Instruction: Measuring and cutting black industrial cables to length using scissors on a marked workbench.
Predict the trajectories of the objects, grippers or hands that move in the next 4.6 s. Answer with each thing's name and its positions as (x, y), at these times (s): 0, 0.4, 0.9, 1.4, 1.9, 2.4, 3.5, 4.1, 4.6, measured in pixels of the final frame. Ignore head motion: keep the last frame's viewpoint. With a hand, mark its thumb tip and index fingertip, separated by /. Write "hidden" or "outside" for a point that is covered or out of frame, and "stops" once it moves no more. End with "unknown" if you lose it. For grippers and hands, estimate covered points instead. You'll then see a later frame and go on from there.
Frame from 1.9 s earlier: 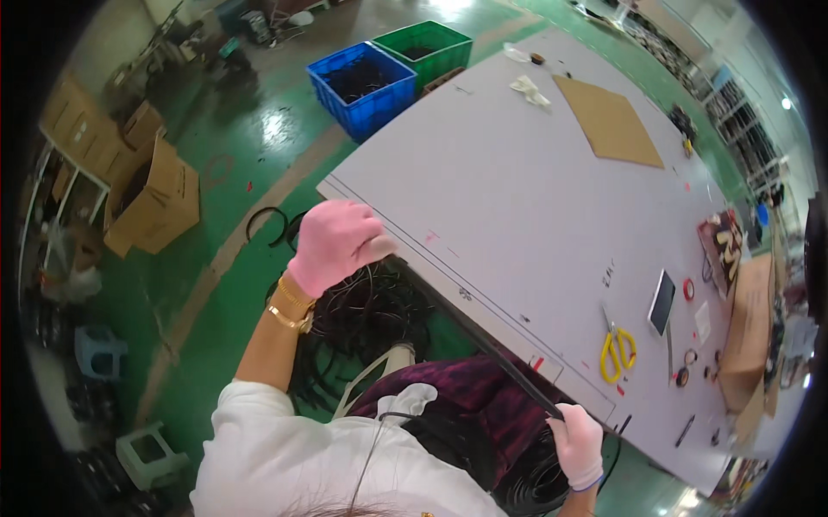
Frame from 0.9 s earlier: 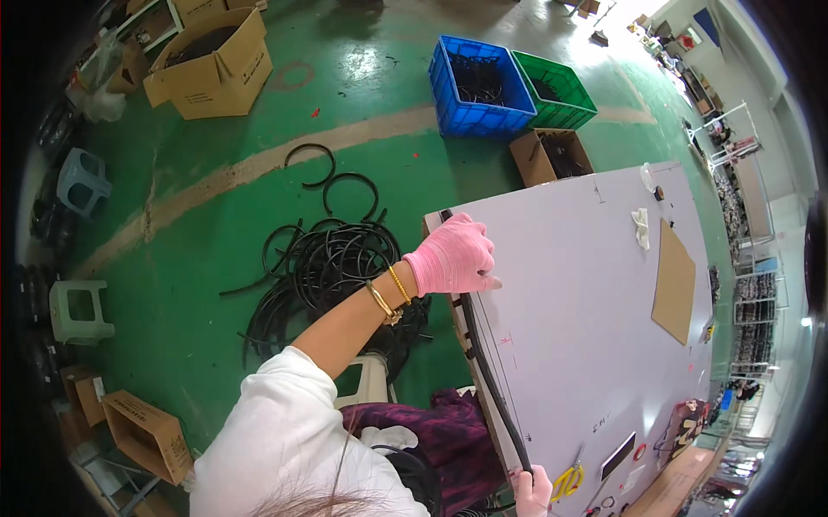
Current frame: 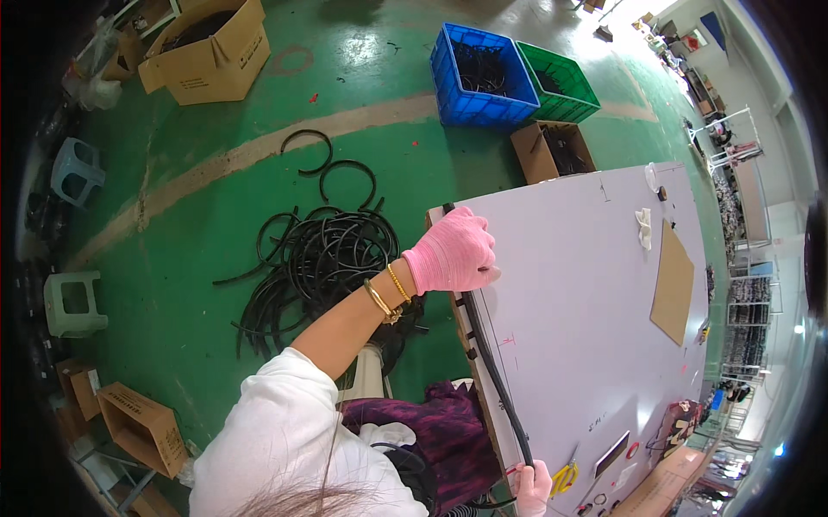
yellow-handled scissors: (565, 474) (565, 474) (565, 474) (565, 474) (565, 474) (565, 474) (565, 474) (567, 470) (565, 496)
long black cable: (494, 372) (491, 372) (494, 387) (494, 403) (483, 399) (479, 399) (496, 417) (511, 482) (507, 484)
left hand: (489, 269)/(467, 271) (487, 271)/(466, 269) (476, 238)/(499, 206) (464, 222)/(490, 197) unknown
right hand: (529, 464)/(521, 468) (524, 467)/(519, 470) (524, 480)/(517, 474) (522, 480)/(521, 474) (518, 477)/(523, 477) (515, 476)/(522, 477) (514, 470)/(520, 469) (553, 478)/(568, 474) (554, 495)/(561, 493)

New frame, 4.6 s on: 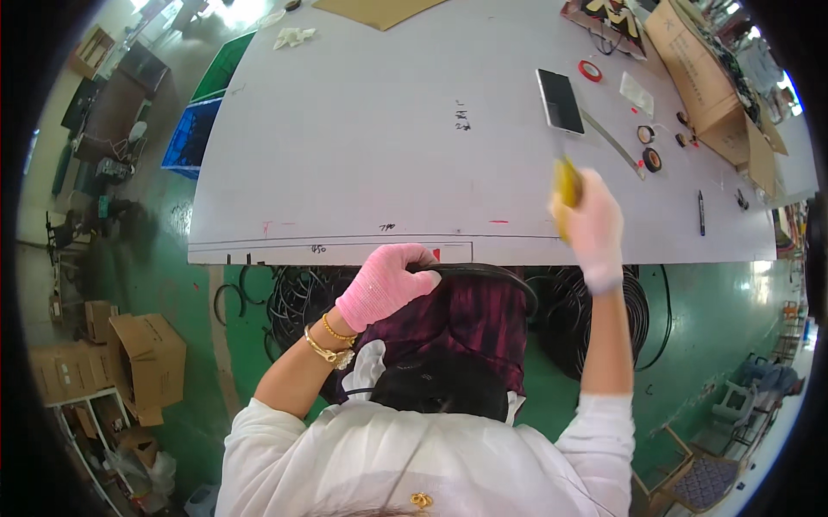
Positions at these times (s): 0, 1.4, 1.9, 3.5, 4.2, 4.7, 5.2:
yellow-handled scissors: (565, 187) (464, 338) (466, 338) (462, 294) (752, 291) hidden hidden
long black cable: (466, 269) (485, 280) (496, 278) (305, 250) (335, 239) (737, 218) hidden
left hand: (430, 279)/(426, 276) (446, 290)/(442, 289) (447, 297)/(485, 264) (176, 219)/(182, 206) (144, 220)/(145, 224) (169, 18)/(158, 14) outside
right hand: (554, 203)/(563, 192) (439, 338)/(443, 335) (442, 342)/(452, 347) (450, 305)/(471, 298) (749, 289)/(749, 284) unknown

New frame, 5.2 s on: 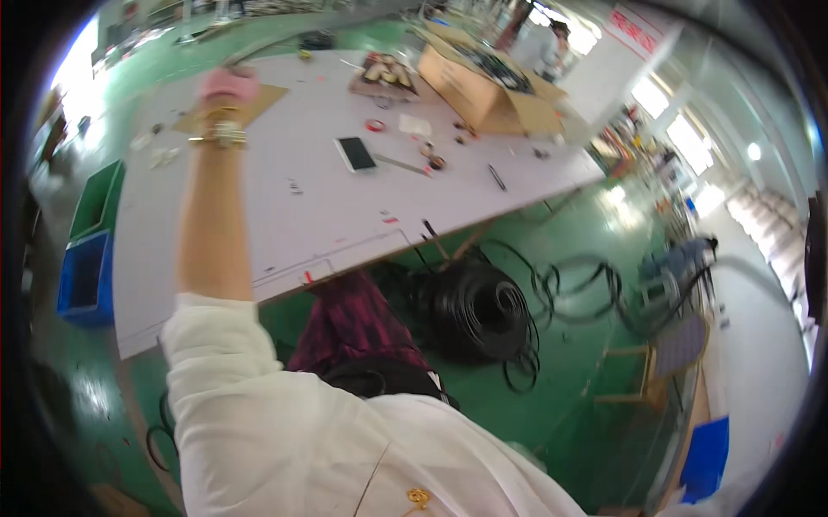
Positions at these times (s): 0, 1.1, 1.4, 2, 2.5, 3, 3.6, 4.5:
yellow-handled scissors: hidden (293, 289) (270, 308) (230, 304) (222, 305) (208, 299) (200, 295) (198, 308)
long black cable: (427, 31) (225, 297) (207, 319) (204, 313) (199, 316) (190, 314) (185, 311) (180, 320)
left hand: (239, 66)/(233, 76) (168, 283)/(187, 279) (150, 326)/(154, 310) (190, 299)/(183, 311) (181, 296)/(175, 315) (164, 297)/(166, 315) (155, 297)/(160, 313) (156, 305)/(156, 317)
right hand: (734, 374)/(735, 381) (276, 315)/(266, 299) (262, 320)/(258, 302) (228, 312)/(232, 297) (220, 310)/(222, 297) (209, 312)/(206, 297) (201, 307)/(198, 293) (195, 319)/(194, 301)

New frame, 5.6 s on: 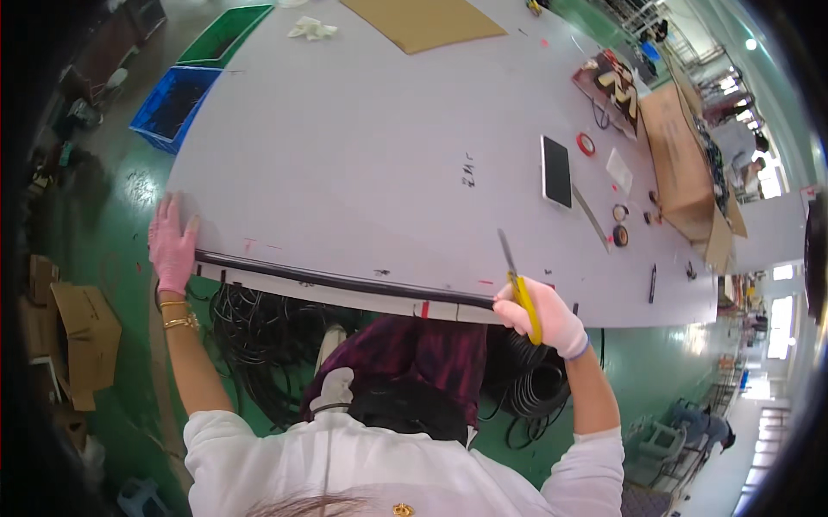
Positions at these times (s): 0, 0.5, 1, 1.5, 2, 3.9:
yellow-handled scissors: (521, 291) (487, 296) (486, 283) (474, 297) (475, 293) (630, 352)
long black cable: (347, 283) (345, 263) (326, 254) (314, 264) (320, 262) hidden
right hand: (496, 306)/(500, 304) (479, 302)/(491, 291) (472, 288)/(477, 277) (461, 296)/(482, 296) (462, 292)/(483, 293) (639, 335)/(624, 339)

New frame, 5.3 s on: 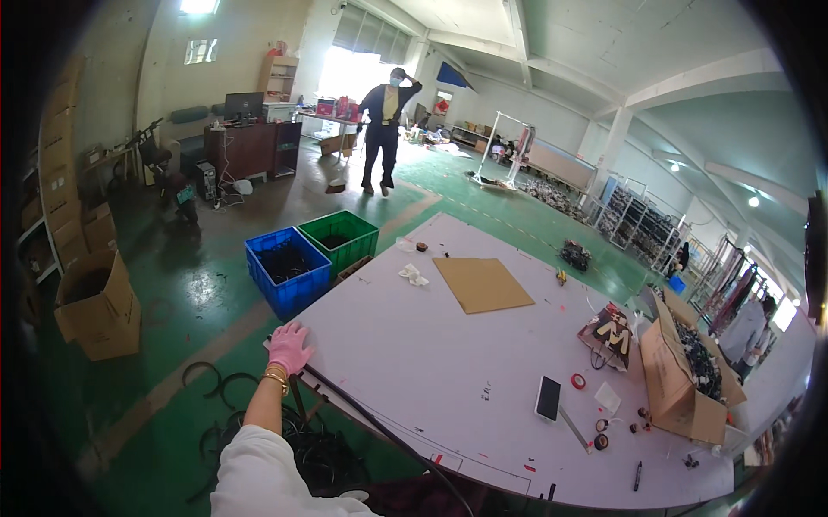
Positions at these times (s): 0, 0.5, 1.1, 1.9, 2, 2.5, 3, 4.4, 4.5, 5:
yellow-handled scissors: hidden hidden (560, 493) (436, 495) (437, 496) (486, 460) (493, 467) (477, 462) stops
long black cable: (378, 424) (384, 427) (371, 431) (354, 435) (358, 429) (378, 424) (374, 418) (380, 427) stops
left hand: (311, 349)/(304, 331) (312, 352)/(306, 333) (305, 355)/(301, 335) (298, 347)/(296, 327) (297, 347)/(295, 326) (297, 350)/(296, 329) (308, 353)/(309, 336) (292, 344)/(299, 329) stops

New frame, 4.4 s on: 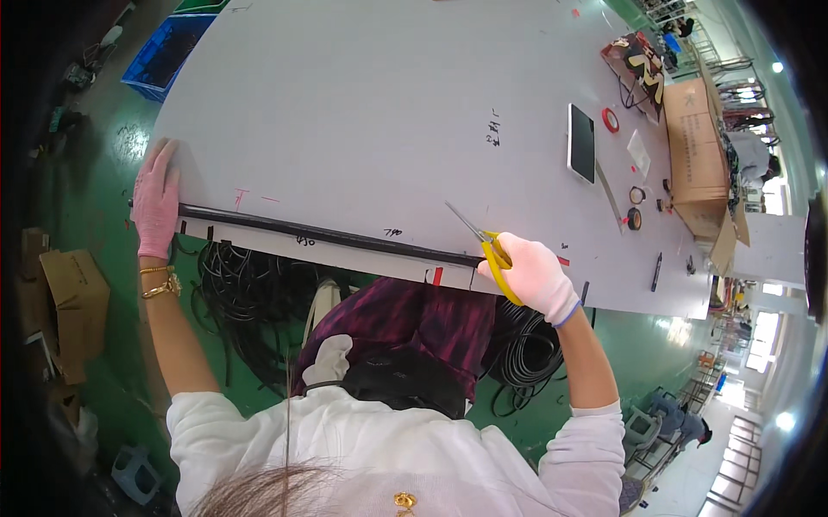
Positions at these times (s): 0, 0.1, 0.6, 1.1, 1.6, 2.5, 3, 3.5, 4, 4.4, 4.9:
yellow-handled scissors: (493, 256) (493, 254) (486, 252) (478, 244) (471, 241) (485, 373) (447, 362) (448, 364) (452, 375) (503, 339) (463, 332)
long black cable: (334, 237) (336, 236) (335, 237) (329, 227) (339, 222) (478, 300) (495, 320) (494, 317) (518, 326) (483, 339) (405, 294)
left hand: (171, 169)/(170, 141) (171, 168)/(170, 140) (170, 167)/(168, 139) (423, 258)/(434, 229) (456, 263)/(458, 242) (459, 305)/(454, 293) (463, 329)/(459, 320) (459, 324)/(455, 314) (464, 342)/(496, 331) (438, 355)/(468, 340) (402, 301)/(423, 308)
right hand: (482, 266)/(500, 255) (481, 266)/(501, 255) (482, 267)/(505, 254) (480, 256)/(498, 247) (481, 254)/(492, 246) (465, 380)/(471, 377) (436, 359)/(421, 358) (427, 364)/(426, 366) (434, 376)/(435, 386) (486, 340)/(502, 332) (452, 341)/(474, 333)

